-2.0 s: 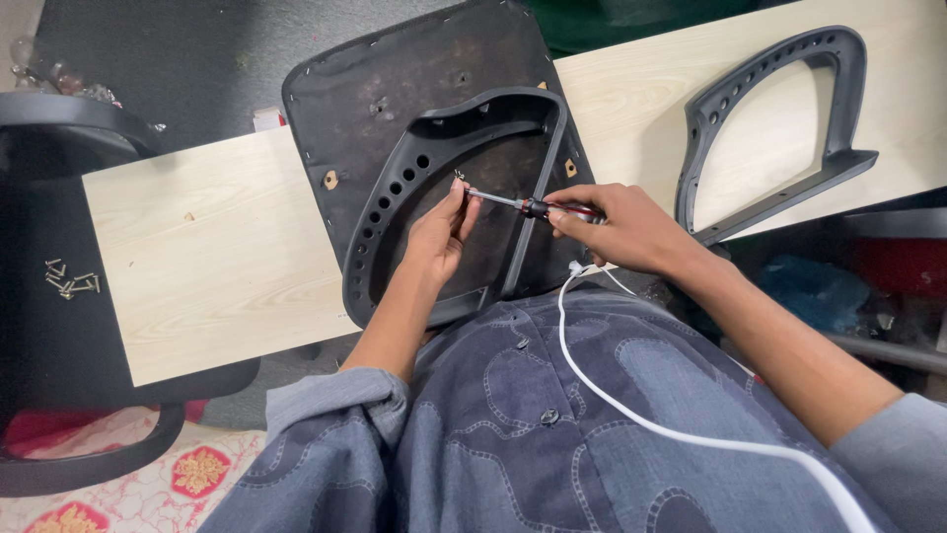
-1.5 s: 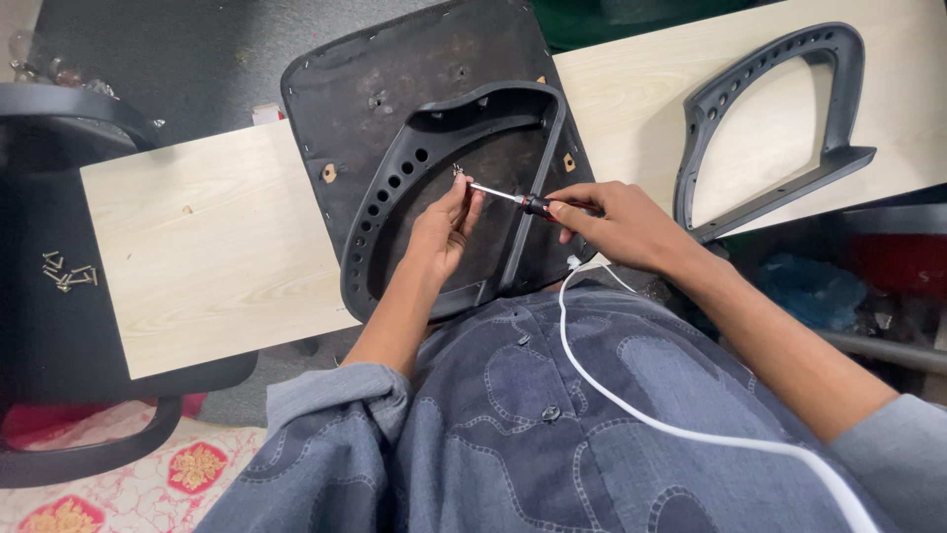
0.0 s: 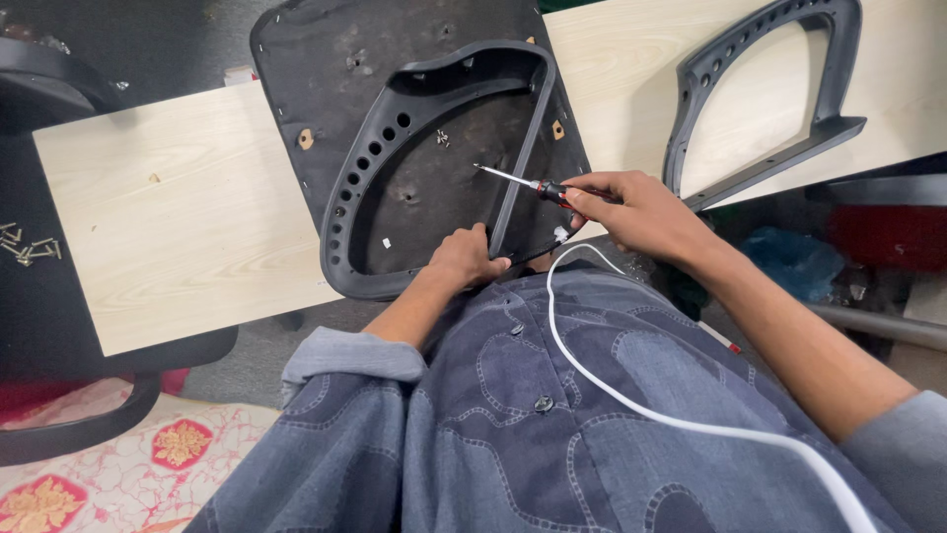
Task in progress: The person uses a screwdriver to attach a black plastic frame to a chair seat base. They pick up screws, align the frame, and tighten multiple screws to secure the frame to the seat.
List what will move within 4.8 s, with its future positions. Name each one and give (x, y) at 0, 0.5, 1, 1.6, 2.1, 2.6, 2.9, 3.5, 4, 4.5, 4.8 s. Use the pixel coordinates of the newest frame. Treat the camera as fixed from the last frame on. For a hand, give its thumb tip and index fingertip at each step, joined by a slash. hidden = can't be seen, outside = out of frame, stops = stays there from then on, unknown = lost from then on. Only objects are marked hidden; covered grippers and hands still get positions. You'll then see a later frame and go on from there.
screwdriver with red and black handle: (550, 191) (559, 190) (552, 189) (556, 183) (554, 191) (568, 220) (559, 229) (558, 235) (562, 225) (564, 206) (569, 202)
black plastic armrest frame: (402, 116) (403, 120) (412, 144) (422, 138) (457, 120) (454, 120) (452, 119) (453, 120) stops
small dark screw: (478, 166) (486, 162) (476, 162) (482, 156) (480, 167) (520, 217) (516, 231) (512, 238) (513, 234) (521, 228) (528, 226)
left hand: (510, 266)/(478, 240) (498, 251)/(485, 236) (448, 287)/(432, 272) (454, 274)/(420, 281) (383, 240)/(380, 228) (430, 250)/(429, 221) (461, 254)/(468, 236) (461, 251)/(468, 238) (460, 245)/(471, 241) (475, 249)/(479, 239) (479, 249)/(480, 232)
right hand: (572, 197)/(567, 193) (582, 196)/(572, 191) (571, 196)/(562, 190) (578, 190)/(569, 183) (570, 196)/(562, 188) (578, 224)/(583, 213) (569, 234)/(572, 221) (560, 242)/(560, 230) (564, 241)/(563, 220) (557, 203)/(570, 185) (554, 211)/(577, 193)

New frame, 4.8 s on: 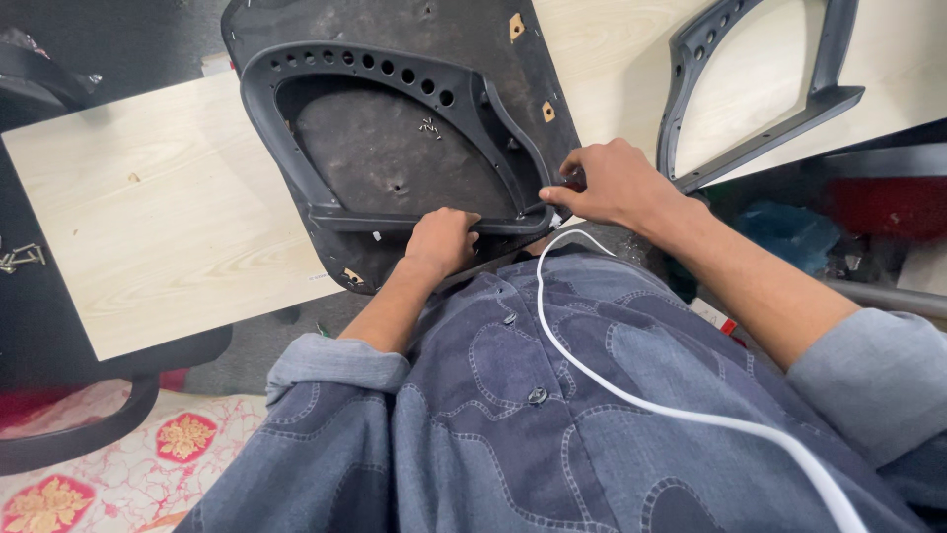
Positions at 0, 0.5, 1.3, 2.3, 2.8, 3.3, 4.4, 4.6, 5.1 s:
left hand: (474, 238)/(475, 221) (470, 233)/(464, 223) (457, 236)/(459, 221) (459, 229)/(460, 216) stops
right hand: (548, 197)/(572, 177) (563, 181)/(603, 202) (555, 181)/(589, 184) (549, 184)/(580, 168) (550, 184)/(583, 171) (565, 188)/(562, 169) (547, 181)/(591, 201) (569, 199)/(568, 177) (553, 196)/(576, 174)

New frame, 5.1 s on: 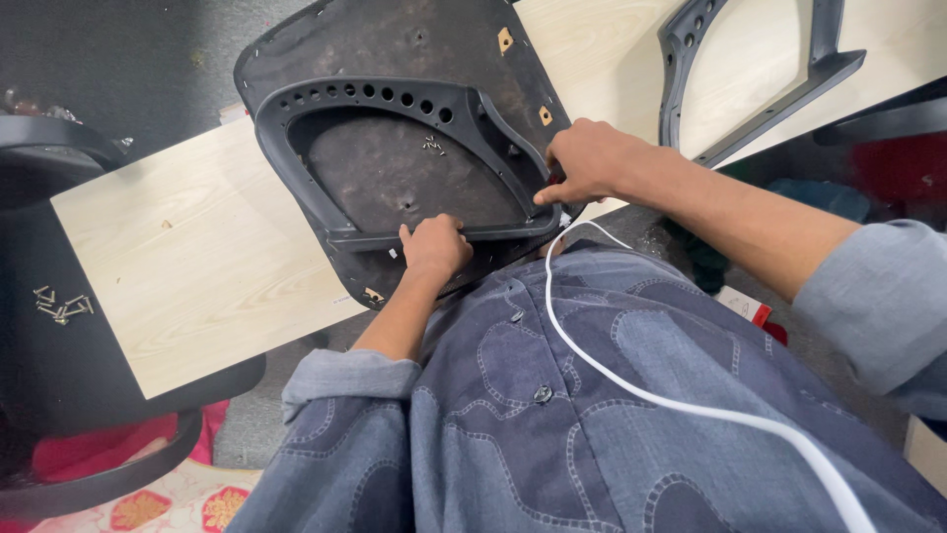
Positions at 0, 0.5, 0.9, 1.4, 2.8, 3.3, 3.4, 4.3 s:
screwdriver with red and black handle: (552, 178) (542, 189) (526, 194) (526, 200) (551, 187) stops
black plastic armrest frame: (445, 117) (443, 121) (424, 127) (422, 131) (446, 133) stops
left hand: (462, 243)/(461, 228) (522, 252)/(510, 219) (509, 233)/(490, 212) (486, 211)/(493, 220) (517, 228)/(506, 218) (517, 232)/(515, 220) (517, 231)/(515, 218) (517, 228)/(499, 214)
right hand: (544, 202)/(566, 179) (527, 205)/(570, 183) (544, 201)/(516, 187) (523, 219)/(530, 199) (542, 216)/(544, 185) (538, 210)/(553, 191) (532, 206)/(555, 186) (533, 206)/(552, 183)

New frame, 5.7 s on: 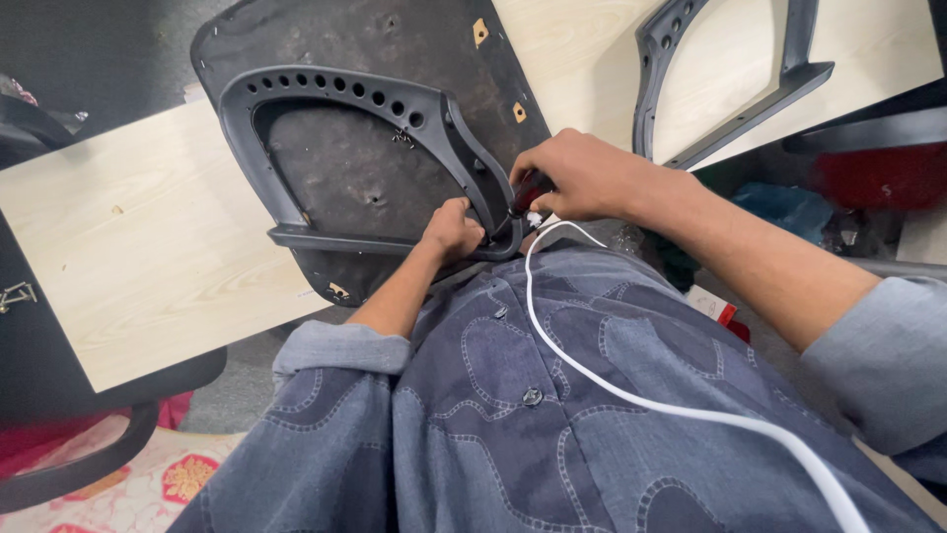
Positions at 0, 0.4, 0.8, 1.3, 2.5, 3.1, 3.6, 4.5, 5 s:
screwdriver with red and black handle: (527, 192) (535, 191) (537, 188) (533, 200) (510, 214) (510, 253) (521, 256) (502, 251) (510, 244)
black plastic armrest frame: (416, 123) (418, 124) (419, 125) (422, 126) (418, 126) (420, 141) stops
left hand: (478, 230)/(475, 215) (475, 225)/(475, 214) (486, 221)/(476, 207) (478, 226)/(472, 205) (483, 235)/(477, 212) (477, 267)/(438, 243) (459, 293)/(443, 256) (444, 279)/(432, 254) (432, 274)/(426, 250)
right hand: (536, 209)/(518, 182) (525, 204)/(534, 178) (527, 204)/(535, 174) (542, 209)/(523, 182) (523, 228)/(516, 212) (506, 250)/(539, 265) (534, 278)/(540, 250) (504, 272)/(501, 244) (510, 255)/(511, 228)

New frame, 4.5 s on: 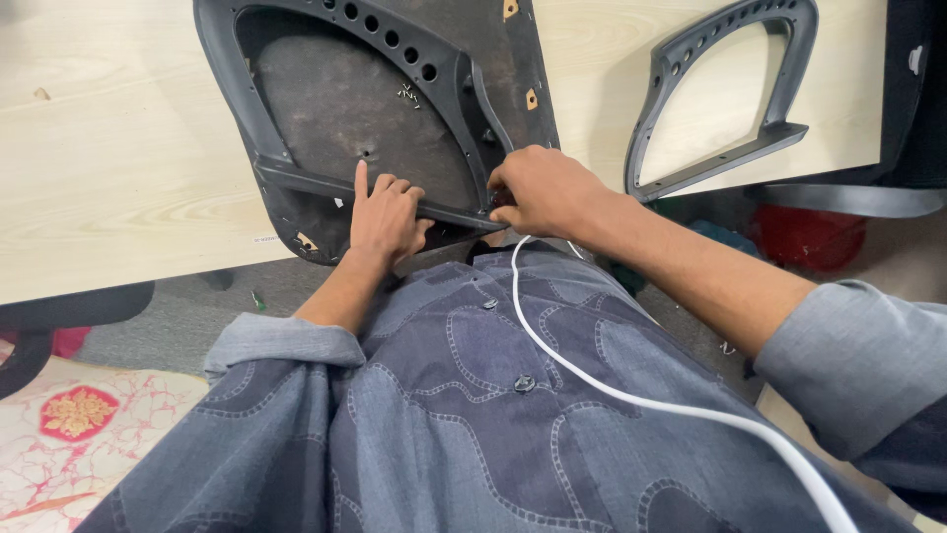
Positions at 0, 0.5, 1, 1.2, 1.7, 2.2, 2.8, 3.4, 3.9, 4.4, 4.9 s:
screwdriver with red and black handle: (500, 198) (510, 193) (500, 201) (504, 196) (501, 194) (515, 185) (517, 195) (511, 191) (508, 190) (519, 184) (518, 151)
black plastic armrest frame: (429, 76) (434, 80) (434, 79) (434, 77) (437, 73) (442, 71) (444, 73) (443, 68) (443, 68) (447, 70) (460, 69)
left hand: (426, 225)/(418, 197) (416, 217)/(413, 192) (410, 215)/(414, 199) (411, 214)/(415, 197) (412, 209)/(414, 195) (409, 208)/(412, 194) (403, 212)/(409, 196) (404, 213)/(407, 194) (401, 214)/(407, 196) (405, 215)/(411, 196) (441, 183)/(432, 177)
right hand: (499, 219)/(500, 193) (509, 203)/(513, 179) (507, 218)/(496, 200) (492, 211)/(524, 198) (519, 198)/(499, 197) (513, 203)/(525, 182) (509, 206)/(526, 198) (506, 204)/(533, 214) (521, 203)/(508, 190) (509, 193)/(532, 190) (526, 163)/(527, 145)

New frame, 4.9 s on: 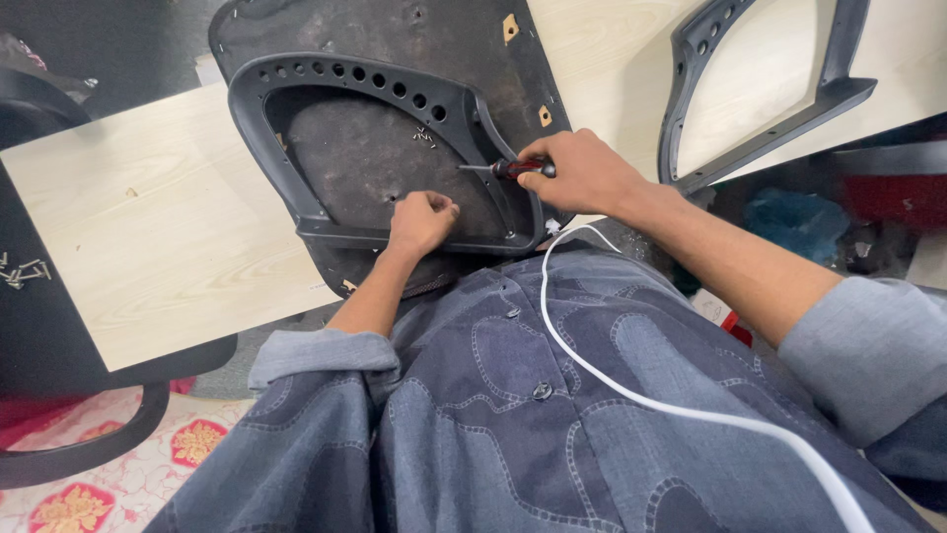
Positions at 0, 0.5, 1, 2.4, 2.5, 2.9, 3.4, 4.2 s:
screwdriver with red and black handle: (515, 169) (530, 160) (531, 165) (534, 170) (541, 170) (558, 158) (578, 173) (559, 164)
small dark screw: hidden hidden hidden (426, 169) (435, 172) (445, 166) (464, 191) (439, 182)
left hand: (454, 208)/(447, 203) (434, 159)/(429, 150) (436, 155)/(432, 159) (415, 173)/(425, 167) (424, 176)/(434, 170) (430, 168)/(441, 162) (454, 193)/(459, 185) (431, 184)/(435, 174)
right hand: (523, 179)/(525, 161) (542, 169)/(546, 153) (544, 175)/(548, 160) (566, 193)/(545, 161) (575, 194)/(559, 162) (585, 182)/(565, 147) (612, 197)/(587, 162) (596, 193)/(565, 156)

